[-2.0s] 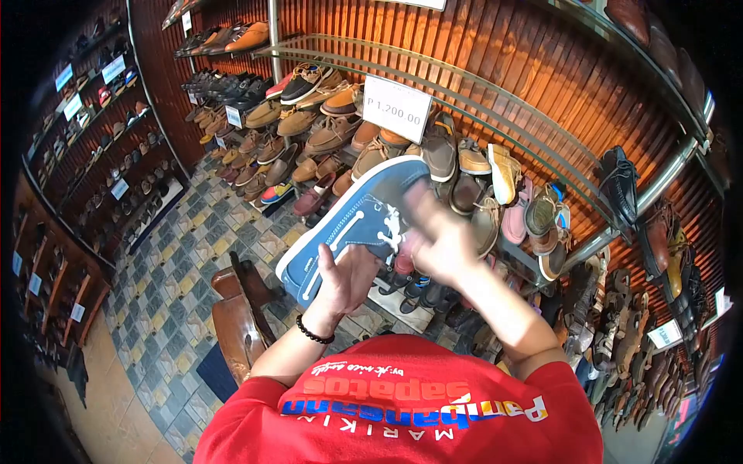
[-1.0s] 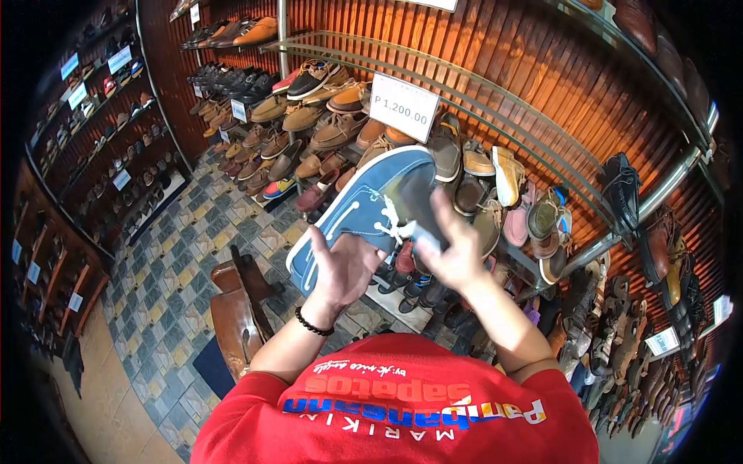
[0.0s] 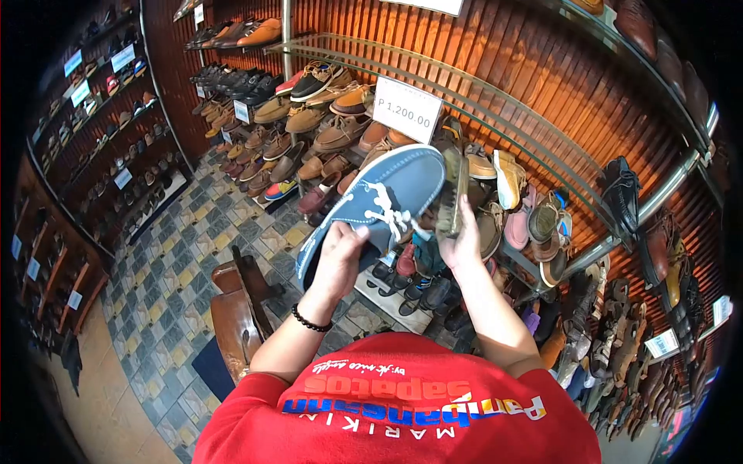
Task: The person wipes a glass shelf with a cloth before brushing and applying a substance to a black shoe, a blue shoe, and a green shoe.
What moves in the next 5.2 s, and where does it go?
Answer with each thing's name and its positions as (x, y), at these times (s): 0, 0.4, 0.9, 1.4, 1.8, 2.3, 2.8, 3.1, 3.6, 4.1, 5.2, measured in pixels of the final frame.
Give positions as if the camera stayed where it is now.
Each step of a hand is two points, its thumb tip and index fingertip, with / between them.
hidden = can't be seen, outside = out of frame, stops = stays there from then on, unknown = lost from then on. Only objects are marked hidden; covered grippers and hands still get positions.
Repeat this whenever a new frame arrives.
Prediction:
blue boat shoe with white laces: (374, 209) (386, 212) (383, 199) (387, 183) (401, 195) (376, 192) (390, 214) (373, 207) (373, 200) (329, 157) (341, 236)
wooden shoe brush: (453, 194) (465, 182) (391, 233) (475, 176) (462, 177) (433, 188) (447, 144) (410, 184) (413, 146) (381, 196) (391, 245)
left hand: (359, 231)/(356, 231) (381, 250)/(381, 216) (346, 209)/(386, 199) (362, 233)/(377, 199) (396, 237)/(400, 230) (384, 235)/(393, 214) (397, 244)/(405, 222) (378, 234)/(386, 219) (357, 204)/(372, 186) (317, 174)/(336, 160) (314, 209)/(351, 193)
right hand: (466, 198)/(456, 190) (480, 183)/(466, 176) (413, 253)/(422, 215) (473, 182)/(476, 165) (472, 179)/(466, 164) (428, 206)/(460, 165) (426, 188)/(464, 143) (412, 216)/(443, 166) (402, 192)/(432, 139) (386, 244)/(406, 185) (392, 262)/(389, 234)

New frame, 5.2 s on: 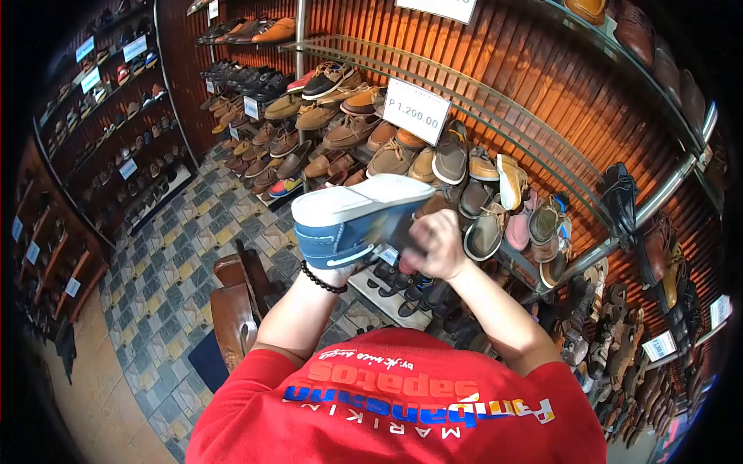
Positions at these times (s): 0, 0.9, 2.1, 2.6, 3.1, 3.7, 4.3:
blue boat shoe with white laces: (354, 220) (373, 226) (458, 326) (452, 326) (453, 329) (461, 328) (520, 228)
wooden shoe brush: (401, 232) (413, 243) (533, 275) (526, 277) (529, 281) (529, 284) (588, 294)
left hand: (330, 192)/(365, 181) (356, 211)/(383, 194) (430, 317)/(441, 320) (419, 342)/(437, 332) (417, 337)/(435, 332) (433, 288)/(453, 313) (533, 230)/(520, 217)
right hand: (401, 250)/(400, 221) (431, 257)/(436, 212) (548, 281)/(512, 269) (543, 283)/(507, 271) (546, 288)/(507, 275) (547, 290)/(505, 278) (597, 310)/(574, 282)

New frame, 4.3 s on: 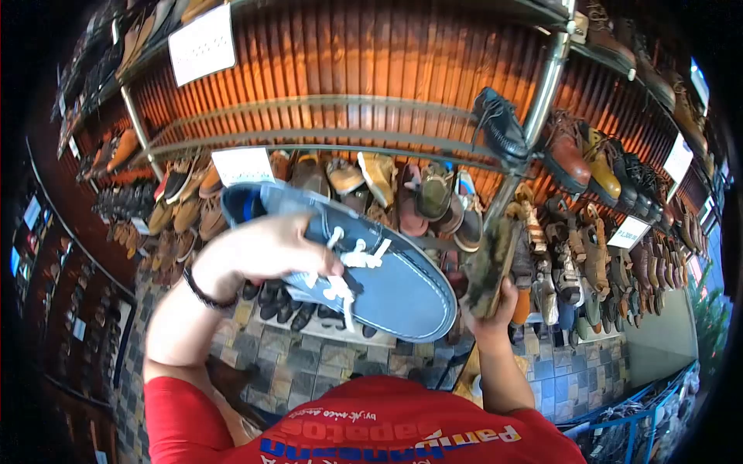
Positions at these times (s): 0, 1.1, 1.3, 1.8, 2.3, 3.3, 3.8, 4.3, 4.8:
blue boat shoe with white laces: (348, 261) (473, 141) stops
wooden shoe brush: (492, 264) (526, 284) (522, 289) (518, 316) (521, 379) (508, 401) (507, 383) stops
left hand: (342, 272)/(339, 253) (480, 109)/(479, 111) (477, 69)/(472, 65) (444, 82)/(446, 104) (428, 86)/(443, 114) (355, 274)/(363, 270) (430, 276)/(430, 273) (473, 252)/(474, 247) (469, 236)/(472, 230)
right hand: (512, 278)/(469, 260) (533, 296)/(510, 288) (532, 300)/(510, 293) (533, 327)/(508, 317) (533, 389)/(517, 375) (500, 399)/(503, 402) (503, 396)/(512, 392) (490, 408)/(496, 405) (491, 395)/(496, 393)

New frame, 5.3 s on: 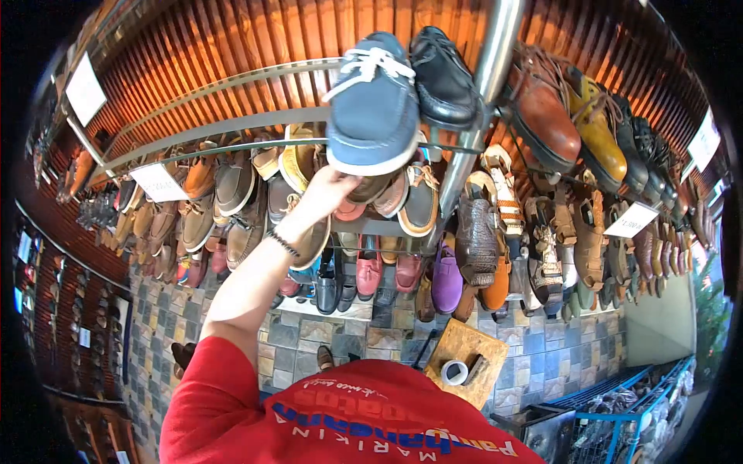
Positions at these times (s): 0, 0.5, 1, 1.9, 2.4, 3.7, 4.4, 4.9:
olive green leather boat shoe: (369, 186) (375, 186) (410, 262) (400, 280) (388, 336) (386, 323) (389, 295) (390, 288)
small dark blue applicator sponge: (454, 372) (454, 372) (454, 372) (454, 372) (454, 372) (453, 375) (442, 301) (456, 296)
left hand: (360, 177)/(366, 167) (383, 152)/(384, 138) (400, 270)/(391, 232) (410, 339)/(413, 332) (410, 348)/(415, 350) (397, 323)/(412, 315) (401, 307)/(424, 288) (371, 282)/(419, 273)
right hand: (465, 374)/(471, 371) (439, 375)/(441, 371) (405, 299)/(414, 269) (423, 352)/(432, 311) (471, 347)/(468, 350) (454, 373)/(460, 374) (448, 318)/(451, 302) (453, 316)/(452, 303)

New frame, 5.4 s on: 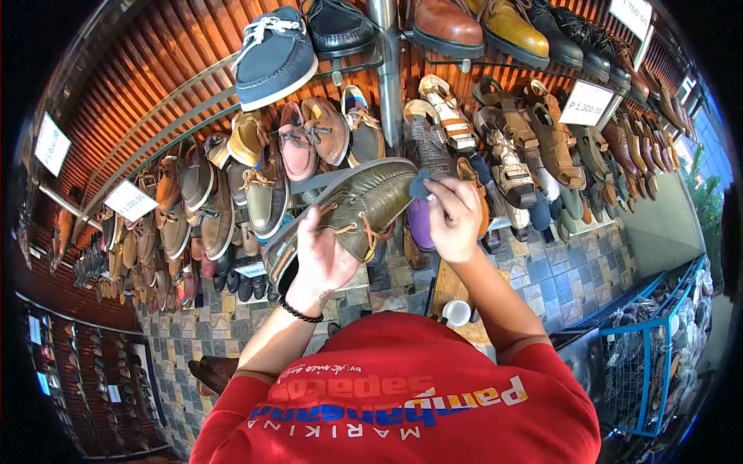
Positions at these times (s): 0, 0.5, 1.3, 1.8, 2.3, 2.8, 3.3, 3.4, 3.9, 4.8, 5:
olive green leather boat shoe: (345, 218) (346, 217) (341, 211) (341, 212) (328, 221) (319, 233) (317, 249) (316, 251) (318, 245) stops
small dark blue applicator sponge: (420, 184) (413, 181) (394, 202) (366, 223) (388, 194) (387, 186) (334, 238) (378, 198) (326, 255) (391, 173) (365, 194)
left hand: (311, 204)/(364, 187) (327, 208)/(366, 186) (297, 192)/(362, 179) (303, 191)/(364, 177) (312, 210)/(367, 188) (309, 238)/(367, 202) (385, 282)/(386, 251) (384, 282)/(387, 251) (373, 274)/(382, 253) (368, 277)/(371, 248) (366, 279)/(374, 234)
right hand: (422, 210)/(416, 195) (419, 202)/(410, 184) (406, 222)/(396, 209) (381, 239)/(369, 224) (398, 220)/(386, 205) (402, 207)/(387, 199) (375, 230)/(353, 232) (391, 206)/(373, 204) (364, 252)/(348, 254) (404, 177)/(393, 167) (387, 197)/(375, 188)

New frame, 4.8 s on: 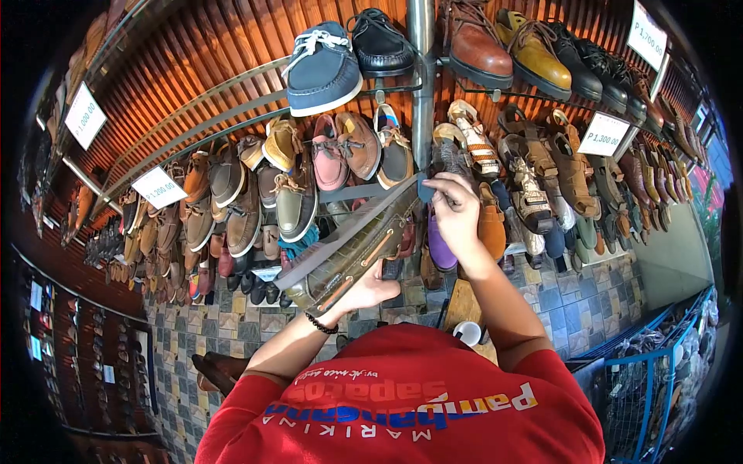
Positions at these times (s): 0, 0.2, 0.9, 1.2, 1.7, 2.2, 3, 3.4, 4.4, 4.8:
olive green leather boat shoe: (348, 249) (346, 247) (365, 227) (380, 215) (376, 209) (378, 230) (370, 203) (359, 207) (335, 198) (338, 195)
small dark blue applicator sponge: (425, 189) (400, 206) (435, 202) (437, 183) (400, 219) (419, 199) (381, 235) (384, 258) (363, 213) (368, 201)
left hand: (394, 285)/(399, 258) (391, 288)/(402, 246) (351, 266)/(369, 224) (346, 249)/(372, 204) (339, 234)/(367, 203) (364, 274)/(378, 262) (372, 270)/(379, 228) (361, 265)/(366, 233) (372, 257)/(361, 219) (377, 254)/(366, 217)
right hand: (434, 195)/(426, 185) (418, 212)/(409, 202) (429, 215)/(431, 208) (431, 195)/(433, 187) (406, 222)/(408, 217) (423, 196)/(424, 190) (396, 240)/(388, 228) (394, 255)/(395, 243) (375, 229)/(375, 221) (379, 215)/(382, 209)

